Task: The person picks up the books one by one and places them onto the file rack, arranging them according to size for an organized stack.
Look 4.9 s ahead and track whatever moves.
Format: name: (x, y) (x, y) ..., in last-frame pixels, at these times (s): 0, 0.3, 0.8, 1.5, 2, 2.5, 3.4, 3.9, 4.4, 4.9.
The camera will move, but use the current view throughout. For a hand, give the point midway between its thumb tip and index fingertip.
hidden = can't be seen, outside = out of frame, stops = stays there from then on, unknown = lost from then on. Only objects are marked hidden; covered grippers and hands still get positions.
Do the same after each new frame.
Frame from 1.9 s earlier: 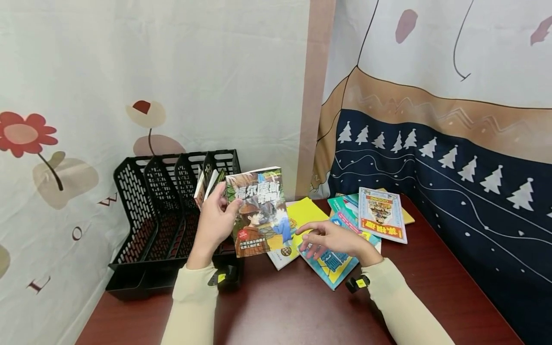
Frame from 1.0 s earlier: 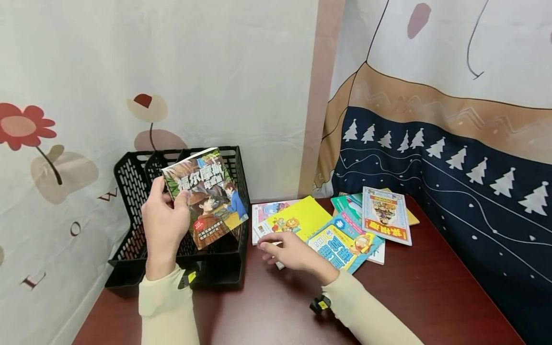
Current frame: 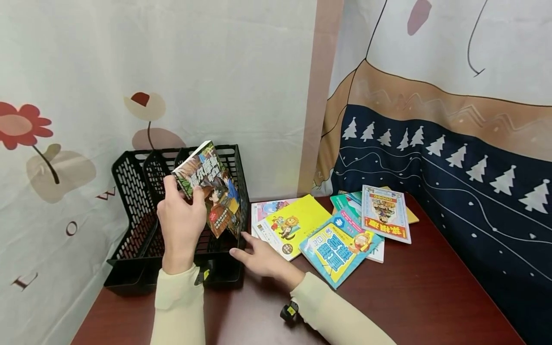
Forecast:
dark illustrated detective book: (208, 190) (207, 188) (211, 190) (224, 190) (231, 192) (232, 192) (228, 198) stops
left hand: (181, 185) (176, 186) (183, 186) (202, 190) (215, 194) (216, 199) (231, 188) (253, 199) (291, 241) (302, 262)
right hand: (229, 241) (229, 241) (229, 240) (229, 241) (229, 240) (230, 241) (231, 242) (264, 229) (330, 206) (338, 210)

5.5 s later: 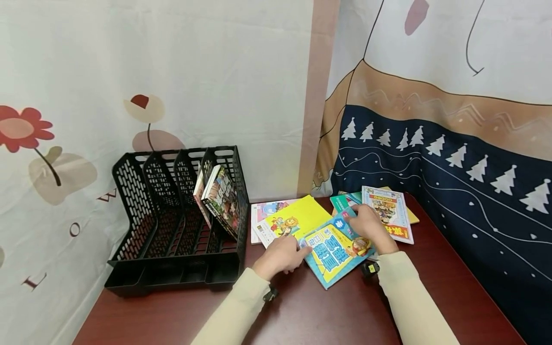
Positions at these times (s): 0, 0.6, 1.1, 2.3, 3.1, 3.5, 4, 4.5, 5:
blue and yellow book: (336, 249) (325, 229) (314, 219) (298, 222) (294, 206) (300, 217) (294, 228) (278, 222) (246, 217)
left hand: (297, 260) (283, 241) (275, 215) (263, 197) (275, 204) (281, 214) (272, 204) (257, 200) (221, 197)
right hand: (341, 212) (339, 201) (336, 199) (310, 219) (304, 208) (311, 200) (303, 207) (291, 225) (269, 234)

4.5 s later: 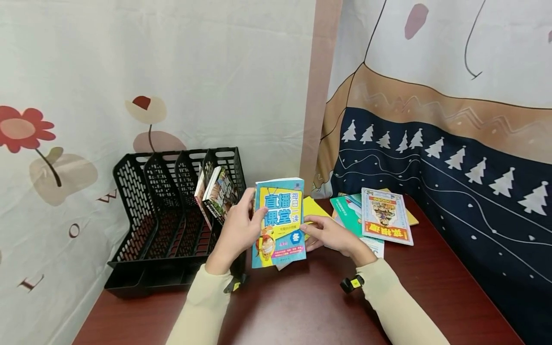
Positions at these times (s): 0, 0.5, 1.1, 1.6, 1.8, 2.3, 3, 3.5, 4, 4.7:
blue and yellow book: (279, 222) (247, 218) (192, 214) (161, 223) (155, 223) (154, 219) (170, 206) (174, 196) (177, 193) (178, 187)
pinkish-brown book: (201, 194) (201, 194) (201, 194) (201, 194) (196, 194) (195, 195) (197, 183) (198, 182) (198, 181) (205, 221)
left hand: (259, 201) (222, 198) (161, 193) (125, 199) (115, 200) (115, 198) (136, 191) (145, 191) (150, 190) (152, 186)
right hand: (291, 226) (269, 235) (235, 234) (230, 236) stops

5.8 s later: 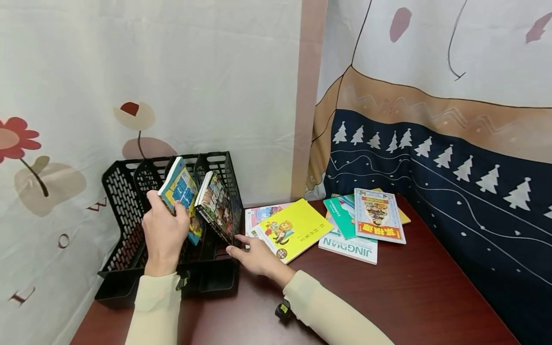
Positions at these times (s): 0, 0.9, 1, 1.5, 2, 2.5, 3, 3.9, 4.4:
left hand: (162, 199) (174, 207) (177, 209) (178, 209) (178, 199) (239, 209) (271, 219) (298, 226) (290, 225)
right hand: (223, 242) (223, 242) (223, 242) (223, 242) (225, 249) (247, 247) (297, 225) (390, 217) (390, 226)

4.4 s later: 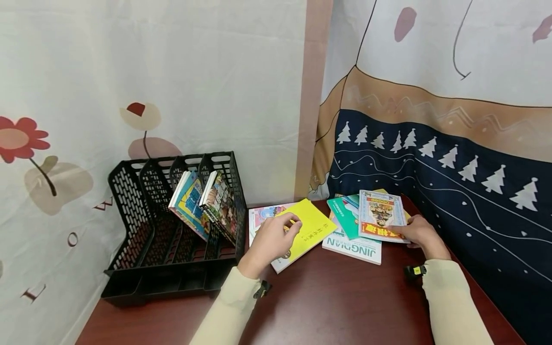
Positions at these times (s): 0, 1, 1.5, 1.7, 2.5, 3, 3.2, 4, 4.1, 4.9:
pale book with red title banner: (383, 217) (333, 208) (311, 207) (310, 207) (311, 231) (301, 218) (295, 215) (305, 229) (305, 228) (302, 217)
left hand: (294, 225) (299, 222) (283, 214) (283, 213) (272, 216) (260, 214) (255, 211) (267, 212) (266, 213) (261, 214)
right hand: (394, 226) (343, 209) (320, 212) (317, 209) (319, 215) (321, 207) (317, 205) (320, 213) (318, 213) (322, 201)

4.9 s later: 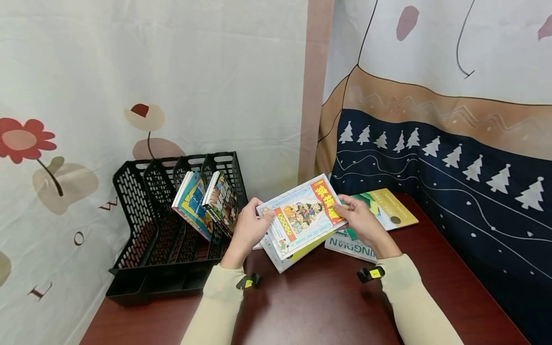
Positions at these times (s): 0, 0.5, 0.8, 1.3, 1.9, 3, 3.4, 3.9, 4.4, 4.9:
pale book with red title banner: (304, 217) (306, 239) (306, 236) (296, 210) (302, 207) (275, 213) (257, 212) (221, 209) (198, 207) (172, 209)
left hand: (263, 214) (281, 228) (283, 228) (272, 215) (280, 211) (250, 198) (231, 201) (193, 198) (168, 199) (139, 203)
right hand: (324, 201) (322, 210) (322, 202) (307, 217) (310, 206) (297, 225) (283, 235) (254, 249) (235, 246) (231, 244)

